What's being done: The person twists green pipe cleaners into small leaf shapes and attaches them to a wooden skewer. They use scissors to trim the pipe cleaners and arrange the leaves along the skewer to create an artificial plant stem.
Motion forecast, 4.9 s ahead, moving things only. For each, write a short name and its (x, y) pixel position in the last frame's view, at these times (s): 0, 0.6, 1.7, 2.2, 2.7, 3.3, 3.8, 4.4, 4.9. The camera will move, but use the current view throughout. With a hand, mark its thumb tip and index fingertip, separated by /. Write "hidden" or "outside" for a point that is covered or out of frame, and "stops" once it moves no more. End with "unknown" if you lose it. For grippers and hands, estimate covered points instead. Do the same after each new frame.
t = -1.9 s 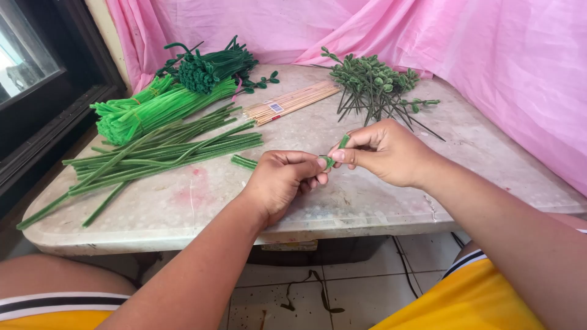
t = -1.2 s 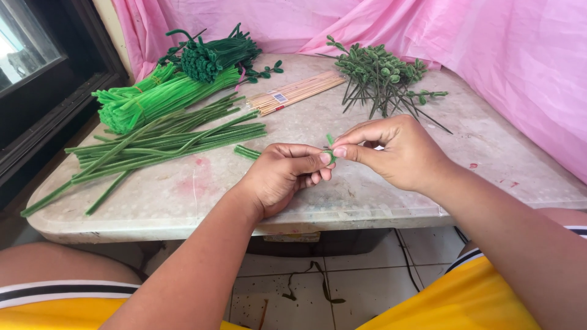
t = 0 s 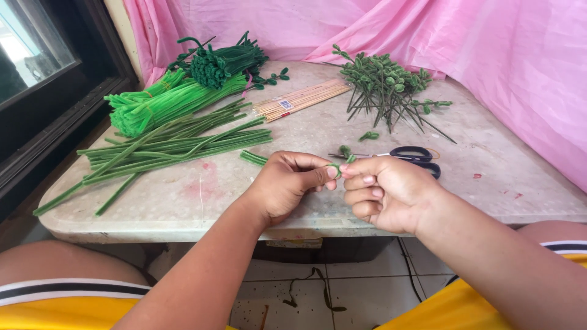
short green pipe cleaner leaf: (340, 168) (327, 158) (344, 163) (357, 156) (371, 148) stops
short green pipe cleaner: (255, 156) (255, 156) (255, 156) (299, 171) (307, 168) (316, 160) (329, 150) (340, 190) (357, 212)
short green pipe cleaner: (253, 159) (253, 159) (253, 159) (299, 174) (295, 172) (291, 170) (285, 162) (276, 152) (276, 152)
short green pipe cleaner: (252, 160) (252, 160) (252, 160) (299, 178) (296, 178) (295, 181) (249, 166) stops
left hand: (338, 173)/(338, 168) (327, 161)/(331, 162) (334, 164)/(338, 167) (297, 150)/(302, 153) (297, 180)/(304, 171) (285, 174)/(295, 164) (303, 141)/(310, 158) (347, 171)/(349, 185) (360, 189)/(357, 184)
right hand: (339, 172)/(348, 173) (340, 155)/(328, 155) (359, 166)/(349, 175) (354, 161)/(347, 151) (327, 175)/(322, 171) (339, 157)/(336, 158) (358, 154)/(356, 156) (364, 144)/(356, 136) (366, 174)/(358, 165)

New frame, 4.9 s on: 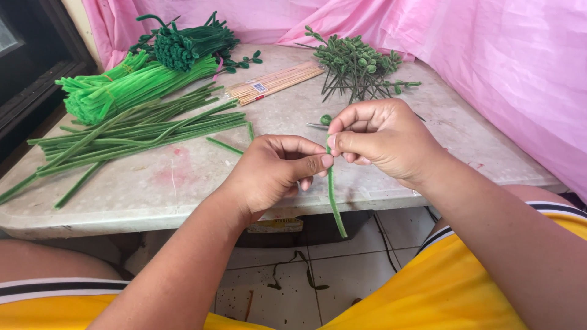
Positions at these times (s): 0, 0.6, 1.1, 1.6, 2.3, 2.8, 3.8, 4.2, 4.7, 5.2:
short green pipe cleaner: (331, 183) (329, 158) (319, 153) (305, 139) (312, 161) (317, 160) (303, 148) (312, 175) (312, 143) (327, 121)
left hand: (332, 161)/(330, 157) (304, 129)/(305, 128) (300, 136)/(299, 132) (302, 137)/(301, 138) (309, 166)/(313, 165) (307, 169)/(313, 166) (303, 149)/(304, 151) (301, 157)/(307, 156) (306, 165)/(313, 165) (309, 138)/(318, 130)
right hand: (338, 146)/(330, 138) (323, 142)/(315, 139) (321, 136)/(311, 139) (320, 149)/(312, 144) (323, 167)/(319, 166) (326, 153)/(324, 159) (310, 145)/(307, 151) (317, 156)/(319, 167) (318, 166)/(317, 160) (322, 143)/(324, 146)

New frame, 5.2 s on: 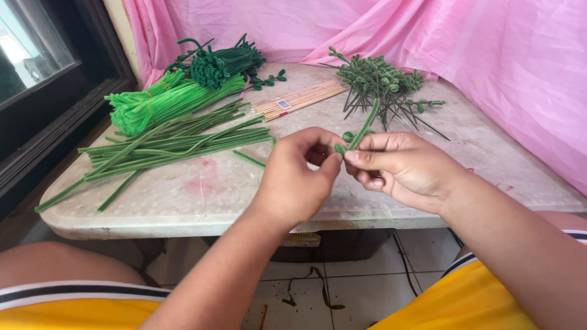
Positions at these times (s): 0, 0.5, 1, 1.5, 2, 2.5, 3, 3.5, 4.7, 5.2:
short green pipe cleaner: (356, 139) (358, 137) (357, 184) (384, 120) (362, 127) (361, 133) (367, 165) (363, 188) (359, 153) (359, 174)
left hand: (337, 155)/(345, 147) (342, 155)/(349, 159) (350, 207)/(352, 213) (352, 156)/(354, 159) (356, 131)/(353, 126) (344, 135)/(345, 148) (360, 173)/(349, 182) (347, 203)/(339, 211) (353, 171)/(356, 176) (357, 194)/(357, 199)
right hand: (349, 160)/(350, 163) (352, 150)/(351, 151) (361, 204)/(364, 209) (373, 130)/(376, 137) (351, 129)/(357, 142) (355, 142)/(352, 138) (364, 176)/(363, 178) (357, 203)/(375, 211) (356, 162)/(351, 163) (356, 176)/(349, 165)

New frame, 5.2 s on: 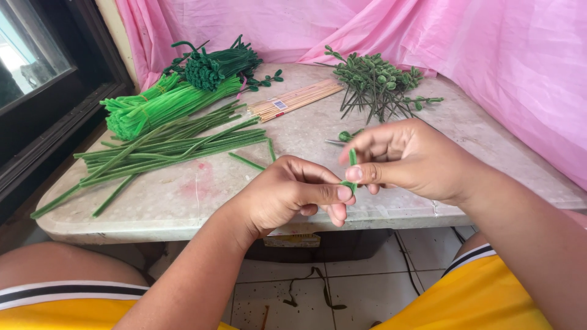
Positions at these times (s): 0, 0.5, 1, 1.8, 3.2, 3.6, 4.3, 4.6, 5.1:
short green pipe cleaner: (352, 176) (339, 170) (344, 177) (333, 180) (326, 205) (324, 190) (318, 168) (322, 167) (325, 199)
left hand: (350, 197)/(350, 201) (336, 180)/(345, 187) (334, 184)/(337, 185) (330, 197)/(329, 204) (315, 206)/(316, 213) (318, 194)/(317, 203) (314, 182)/(314, 188) (316, 176)/(316, 185) (322, 208)/(319, 210)
right hand: (349, 178)/(343, 167) (350, 170)/(335, 160) (342, 173)/(352, 192) (333, 188)/(349, 193) (331, 207)/(341, 214) (331, 199)/(315, 195) (328, 174)/(321, 170) (330, 172)/(317, 150) (334, 201)/(346, 218)

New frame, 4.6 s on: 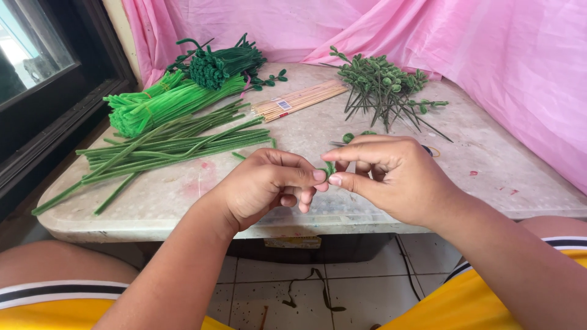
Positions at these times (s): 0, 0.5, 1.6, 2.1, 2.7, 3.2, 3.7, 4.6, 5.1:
short green pipe cleaner: (328, 171) (331, 205) (367, 147) (369, 153) (373, 163) stops
short green pipe cleaner: (273, 143) (273, 143) (273, 143) (273, 143) (273, 143) (307, 179) (332, 162) (299, 182) (331, 197)
short green pipe cleaner: (239, 156) (239, 156) (239, 156) (239, 156) (268, 180) (274, 180) (273, 174) (242, 162) (242, 162)
left hand: (322, 179)/(321, 189) (327, 211)/(323, 213) (270, 165)/(275, 165) (273, 174)/(279, 170) (285, 185)/(290, 180) (292, 189)/(302, 183) (274, 177)/(276, 172) (281, 140)/(286, 141) (314, 154)/(316, 154)
right hand: (336, 175)/(323, 153) (339, 205)/(351, 222) (382, 154)/(381, 164) (382, 148)/(383, 144) (312, 179)/(318, 181) (314, 184)/(308, 168) (343, 164)/(338, 162) (322, 196)/(321, 207) (320, 171)/(316, 183)

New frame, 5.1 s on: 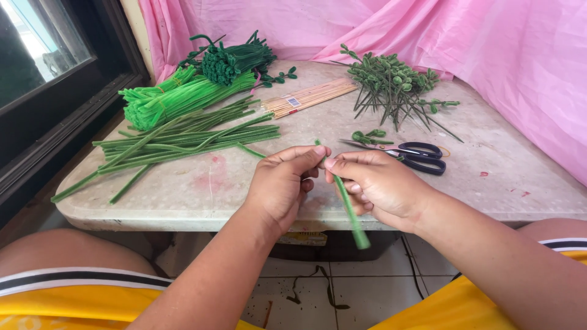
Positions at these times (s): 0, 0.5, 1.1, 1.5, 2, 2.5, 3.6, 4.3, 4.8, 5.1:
short green pipe cleaner: (343, 192) (336, 171) (337, 214) (345, 224) (346, 217) (347, 220) (371, 197) (355, 182) (361, 177) (358, 161)
left hand: (325, 150)/(326, 151) (299, 140)/(305, 141) (337, 163)/(340, 167) (355, 180)/(354, 185) (355, 188)/(353, 181) (355, 192)/(355, 187) (340, 158)/(339, 157) (343, 153)/(346, 153) (336, 145)/(337, 144) (338, 152)/(341, 152)
right hand: (331, 167)/(327, 178) (363, 195)/(378, 213) (355, 146)/(342, 152) (356, 171)/(351, 172) (355, 165)/(351, 169) (364, 176)/(359, 179) (353, 166)/(347, 163) (365, 155)/(356, 153) (351, 158)/(346, 153) (355, 165)/(347, 163)

